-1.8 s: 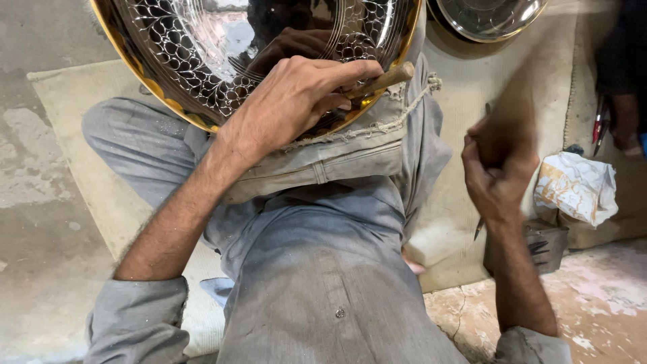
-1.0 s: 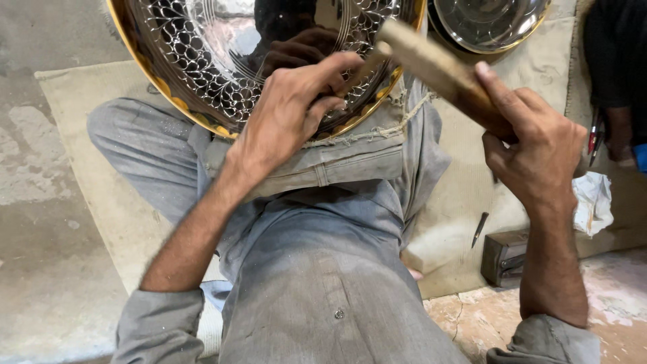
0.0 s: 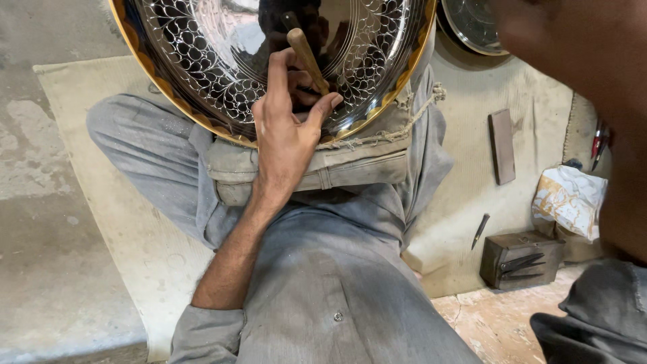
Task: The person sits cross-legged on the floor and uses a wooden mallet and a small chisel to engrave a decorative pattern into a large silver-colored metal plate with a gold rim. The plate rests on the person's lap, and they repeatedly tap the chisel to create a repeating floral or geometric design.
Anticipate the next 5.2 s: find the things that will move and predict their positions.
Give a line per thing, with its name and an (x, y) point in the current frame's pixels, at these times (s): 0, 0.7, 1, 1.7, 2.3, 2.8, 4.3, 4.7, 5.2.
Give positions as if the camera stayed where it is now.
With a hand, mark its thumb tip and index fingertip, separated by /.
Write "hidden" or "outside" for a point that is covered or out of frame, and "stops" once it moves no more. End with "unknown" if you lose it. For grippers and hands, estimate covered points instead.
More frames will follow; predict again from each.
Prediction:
wooden mallet stick: (478, 22) (473, 17) (530, 47) (483, 62) (499, 39) (468, 78) (501, 127) (446, 166) (486, 148)
small wooden-handled chisel: (309, 63) (329, 51) (348, 55) (341, 45) (356, 51) (382, 76) (388, 111) (384, 130) (391, 100)
left hand: (335, 92)/(305, 53) (342, 96)/(325, 42) (344, 99)/(343, 42) (349, 88)/(337, 34) (353, 95)/(351, 37) (361, 106)/(382, 53) (359, 116)/(399, 96) (354, 116)/(394, 111) (359, 116)/(399, 86)
right hand: (532, 20)/(532, 1) (527, 55)/(530, 35) (526, 89)/(532, 38) (517, 109)/(528, 50) (531, 85)/(528, 36) (521, 128)/(539, 76) (431, 191)/(462, 166) (431, 197)/(458, 188) (433, 191)/(463, 186)

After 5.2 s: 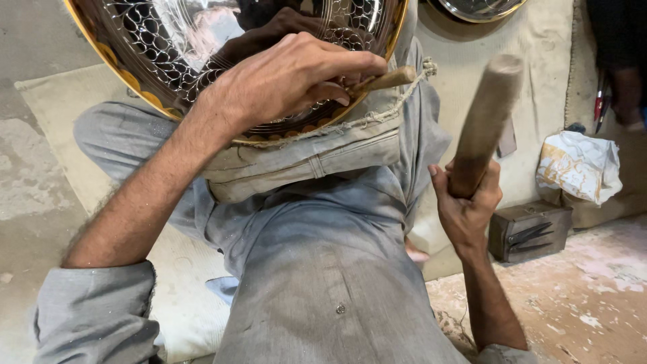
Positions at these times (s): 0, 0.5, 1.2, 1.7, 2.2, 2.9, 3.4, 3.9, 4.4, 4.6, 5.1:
wooden mallet stick: (485, 121) (481, 121) (438, 114) (438, 98) (446, 91) (456, 84) (439, 78) (434, 83) (434, 36) (481, 35) (448, 8)
small wooden-handled chisel: (382, 81) (381, 90) (376, 96) (370, 80) (363, 79) (351, 52) (365, 80) (360, 75) (339, 43) (337, 38) (275, 46)
left hand: (351, 101)/(389, 65) (346, 102)/(384, 76) (343, 94)/(381, 72) (338, 95)/(367, 59) (327, 95)/(361, 57) (328, 86)/(349, 32) (331, 93)/(369, 61) (330, 91)/(361, 52) (323, 78)/(329, 24) (321, 80)/(326, 24) (307, 74)/(269, 37)
right hand: (434, 170)/(465, 163) (445, 169)/(480, 152) (445, 167)/(465, 145) (442, 159)/(468, 126) (446, 156)/(467, 125) (431, 153)/(465, 122) (440, 142)/(470, 102) (459, 132)/(487, 90) (488, 85)/(496, 21) (494, 83)/(495, 11) (511, 51)/outside

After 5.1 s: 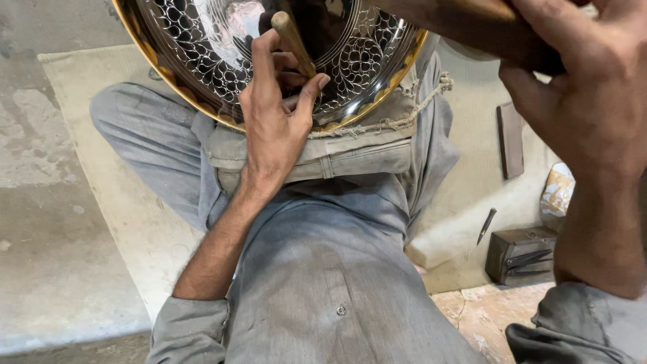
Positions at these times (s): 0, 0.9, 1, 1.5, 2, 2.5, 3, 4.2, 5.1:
wooden mallet stick: (470, 25) (492, 8) (527, 8) (514, 40) (539, 68) (520, 80) (481, 69) (546, 69) (467, 110)
small wooden-handled chisel: (295, 45) (300, 43) (303, 39) (342, 43) (368, 61) (361, 60) (338, 39) (373, 54) (392, 88)
left hand: (323, 76)/(290, 36) (326, 75)/(296, 34) (327, 76)/(297, 32) (338, 84)/(335, 30) (345, 96)/(362, 45) (338, 97)/(357, 46) (346, 78)/(331, 24) (354, 92)/(366, 38) (354, 102)/(394, 71)
right hand: (528, 74)/(525, 13) (530, 51)/outside (533, 52)/outside (534, 77)/(534, 31) (500, 112)/(517, 66) (491, 123)/(515, 74) (497, 116)/(523, 65) (533, 103)/(550, 56) (467, 164)/(496, 119)

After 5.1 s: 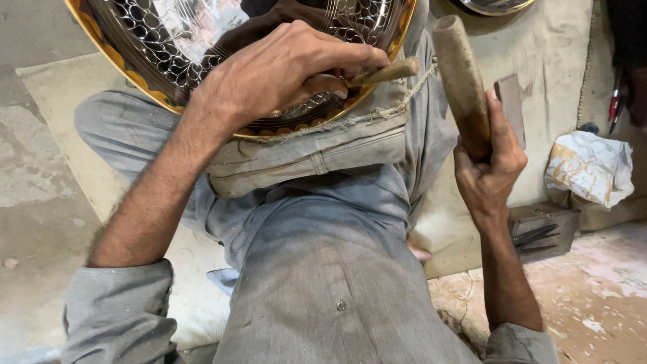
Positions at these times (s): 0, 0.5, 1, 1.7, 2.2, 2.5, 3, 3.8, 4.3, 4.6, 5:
wooden mallet stick: (464, 89) (446, 111) (470, 107) (461, 56) (461, 64) (465, 66) (493, 83) (531, 19) (517, 35) (450, 49) (519, 67)
small wooden-handled chisel: (384, 73) (380, 99) (381, 90) (369, 57) (368, 59) (346, 30) (321, 26) (311, 28) (325, 30) (341, 39) (361, 56)
left hand: (346, 91)/(385, 55) (343, 88)/(389, 76) (344, 82)/(382, 70) (338, 78)/(364, 32) (330, 85)/(360, 40) (325, 69)/(334, 21) (324, 63)/(307, 6) (323, 64)/(301, 12) (322, 69)/(313, 18) (327, 74)/(331, 20) (333, 86)/(361, 38)
right hand: (467, 145)/(494, 96) (459, 147)/(485, 125) (457, 147)/(499, 113) (485, 106)/(508, 66) (482, 116)/(504, 74) (462, 127)/(489, 80) (420, 136)/(430, 125) (523, 39)/outside (518, 63)/(524, 20) (499, 84)/(510, 19) (474, 117)/(508, 65)

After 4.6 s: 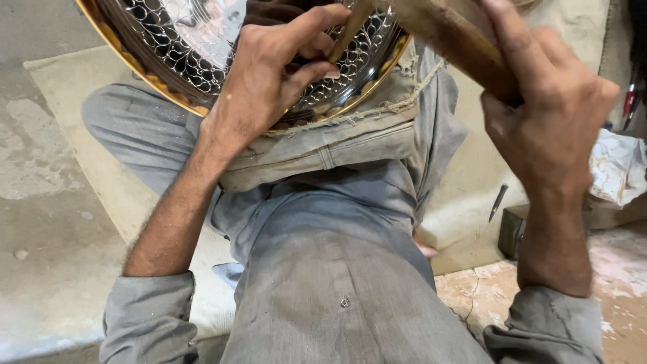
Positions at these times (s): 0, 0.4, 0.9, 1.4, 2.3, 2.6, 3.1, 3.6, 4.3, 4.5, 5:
wooden mallet stick: (460, 42) (531, 61) (479, 115) (488, 103) (425, 128) (469, 110) (477, 69) (447, 52) (533, 52) (504, 57) (540, 111)
small wooden-handled chisel: (349, 32) (369, 50) (378, 78) (378, 75) (377, 90) (376, 68) (358, 44) (359, 43) (349, 34) (291, 7) (306, 11)
left hand: (334, 67)/(339, 13) (339, 80)/(370, 31) (334, 84)/(374, 55) (339, 78)/(381, 54) (329, 70)/(379, 65) (336, 67)/(377, 45) (332, 70)/(358, 17) (331, 69)/(353, 20) (325, 70)/(339, 19) (298, 37)/outside (317, 42)/outside
right hand: (510, 79)/(524, 11) (483, 113)/(520, 59) (447, 152)/(468, 126) (414, 169)/(441, 145) (405, 182)/(428, 168) (424, 170)/(452, 146) (463, 130)/(509, 84) (484, 112)/(514, 63) (474, 113)/(511, 55) (467, 124)/(513, 71) (421, 123)/(432, 117)

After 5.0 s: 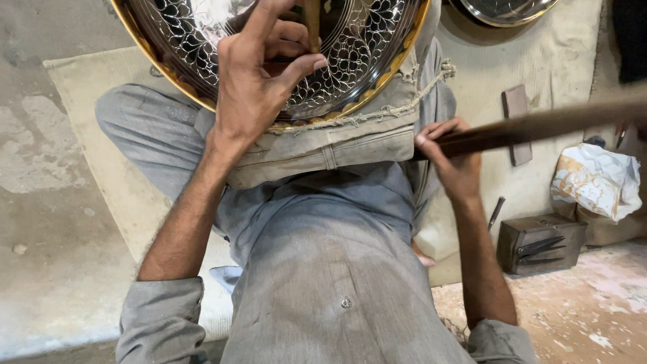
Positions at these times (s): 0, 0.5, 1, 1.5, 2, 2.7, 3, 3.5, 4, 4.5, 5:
wooden mallet stick: (536, 126) (514, 52) (541, 19) (532, 25) (538, 54) (456, 91) (461, 103) (480, 145) (429, 97) (436, 72) (436, 62)
small wooden-handled chisel: (312, 23) (314, 24) (312, 25) (331, 30) (360, 36) (377, 57) (379, 74) (380, 92) (372, 67) (359, 52) (353, 48)
left hand: (322, 53)/outside (328, 57)/(308, 3) (328, 58)/(306, 6) (334, 58)/(320, 10) (341, 70)/(351, 18) (345, 76)/(381, 44) (343, 78)/(380, 56) (342, 68)/(387, 67) (341, 70)/(373, 50) (331, 71)/(353, 27) (334, 75)/(347, 25)
right hand: (420, 135)/(431, 130) (492, 86)/(534, 32) (528, 56)/(518, 10) (535, 57)/(520, 14) (503, 90)/(516, 34) (448, 153)/(477, 110) (421, 169)/(449, 139) (411, 183)/(438, 164) (426, 165)/(448, 142) (454, 135)/(486, 85) (458, 112)/(495, 57)

